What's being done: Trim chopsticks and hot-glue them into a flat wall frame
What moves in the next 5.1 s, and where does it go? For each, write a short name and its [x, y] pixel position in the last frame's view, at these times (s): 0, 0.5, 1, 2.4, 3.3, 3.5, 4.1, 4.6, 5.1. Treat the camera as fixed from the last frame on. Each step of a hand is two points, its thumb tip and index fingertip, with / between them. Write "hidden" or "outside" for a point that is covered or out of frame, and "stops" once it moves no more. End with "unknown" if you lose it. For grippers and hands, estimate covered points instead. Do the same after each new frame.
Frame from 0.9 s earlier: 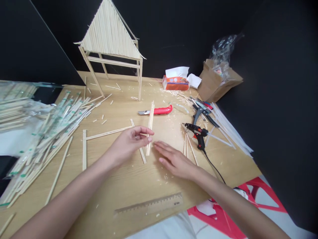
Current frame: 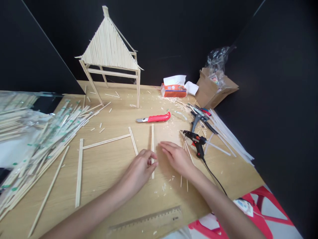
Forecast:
short glued chopstick pair: [153, 150] [143, 140] [146, 142] [145, 135] [154, 151] [152, 150] stops
short glued chopstick pair: hidden hidden hidden [171, 144] [163, 144] [164, 150] stops
two trimmed wooden chopsticks: [184, 169] [184, 169] [184, 169] [184, 169] [184, 169] [184, 169] [184, 169] [184, 169] [189, 163]
left hand: [155, 160]/[156, 159] [148, 152]/[147, 150] [151, 154]/[150, 152] [152, 148]/[144, 141] [157, 161]/[158, 151] [155, 162]/[156, 151] [156, 161]/[154, 147] [155, 162]/[153, 148] [154, 161]/[152, 148]
right hand: [163, 152]/[156, 148] [150, 135]/[148, 137] [170, 185]/[166, 191] [168, 138]/[165, 138] [164, 140]/[164, 144] [163, 140]/[164, 145] [162, 142]/[162, 140] [185, 150]/[183, 154] [190, 161]/[192, 163]

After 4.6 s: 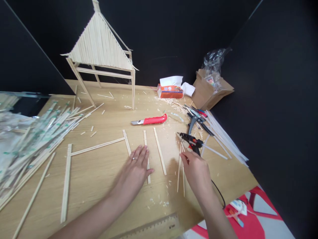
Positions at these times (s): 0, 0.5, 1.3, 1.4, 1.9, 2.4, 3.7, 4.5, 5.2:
two trimmed wooden chopsticks: [181, 169] [187, 171] [188, 170] [187, 179] [119, 204] [88, 204] [117, 209] [119, 205] [117, 208]
clear plastic ruler: [144, 231] [144, 231] [144, 231] [144, 231] [141, 238] [167, 224] [199, 193] stops
left hand: [151, 167]/[149, 152] [150, 166]/[148, 152] [155, 164]/[154, 152] [156, 170]/[158, 163] [117, 182]/[118, 181] [87, 191]/[84, 186] [130, 222]/[142, 205] [133, 222]/[142, 206] [130, 227]/[140, 211]
right hand: [182, 155]/[180, 159] [187, 165]/[189, 168] [190, 169]/[188, 170] [185, 173]/[184, 175] [151, 230]/[150, 219] [174, 226]/[171, 219] [147, 204]/[137, 195] [152, 203]/[142, 197] [150, 201]/[146, 198]

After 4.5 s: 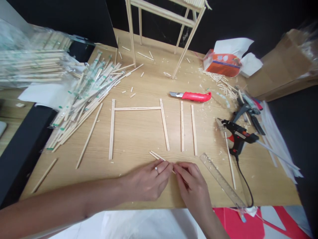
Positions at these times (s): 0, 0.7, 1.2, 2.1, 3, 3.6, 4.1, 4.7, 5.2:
two trimmed wooden chopsticks: [170, 167] [172, 170] [171, 171] [169, 167] [165, 159] stops
black hot glue gun: [239, 135] [239, 135] [239, 135] [239, 135] [239, 135] [239, 135] [239, 135] [240, 134] outside
left hand: [162, 180]/[171, 172] [161, 183]/[170, 175] [160, 183]/[168, 175] [156, 174]/[166, 166] [149, 168]/[162, 161] stops
right hand: [181, 173]/[172, 165] [179, 171]/[175, 167] [178, 174]/[173, 169] [180, 176]/[175, 169] [196, 172]/[189, 168] [198, 169]/[192, 166] [197, 167]/[191, 165] [235, 144]/[244, 142] [284, 173]/[282, 166]

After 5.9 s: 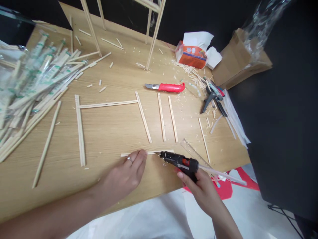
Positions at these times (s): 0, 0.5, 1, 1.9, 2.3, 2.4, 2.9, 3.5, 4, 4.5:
black hot glue gun: [181, 163] [185, 161] [196, 160] [200, 159] [199, 159] [200, 159] [189, 159] [185, 158] [186, 151] [183, 148]
right hand: [180, 173]/[176, 168] [185, 170]/[180, 163] [195, 168]/[191, 162] [199, 168]/[195, 163] [198, 168]/[194, 161] [198, 168]/[194, 161] [188, 167]/[184, 161] [185, 167]/[181, 160] [175, 151]/[181, 150] [174, 151]/[181, 149]

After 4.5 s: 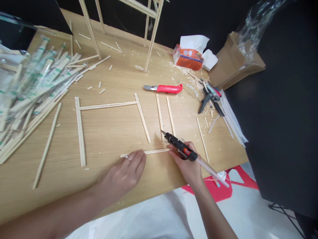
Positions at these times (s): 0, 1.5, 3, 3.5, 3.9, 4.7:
two trimmed wooden chopsticks: [147, 152] [144, 151] [142, 151] [133, 151] [130, 152] [124, 152]
black hot glue gun: [182, 147] [184, 156] [166, 155] [156, 154] [152, 154] [147, 154]
left hand: [132, 165]/[145, 157] [114, 158]/[123, 152] [118, 154]/[121, 155] [118, 154]/[121, 154] [118, 154]/[121, 152] [116, 153]/[118, 154]
right hand: [173, 150]/[179, 148] [174, 161]/[181, 156] [159, 162]/[166, 157] [149, 162]/[156, 155] [145, 162]/[151, 155] [140, 162]/[148, 155]

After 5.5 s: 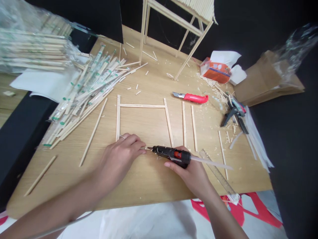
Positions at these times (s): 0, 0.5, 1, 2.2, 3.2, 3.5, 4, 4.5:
two trimmed wooden chopsticks: [151, 149] [166, 149] [169, 149] [167, 150] [170, 152] [168, 151] stops
black hot glue gun: [173, 155] [215, 153] [206, 150] [199, 151] [173, 158] stops
left hand: [145, 150]/[144, 149] [146, 151]/[145, 145] [155, 152]/[154, 146] [153, 150]/[154, 148] [148, 155]/[149, 145] stops
right hand: [167, 162]/[172, 157] [196, 154]/[197, 154] [194, 153]/[197, 147] [191, 153]/[194, 150] [168, 163]/[171, 160] [167, 162]/[171, 162] [167, 164]/[170, 161] [164, 165]/[166, 160]

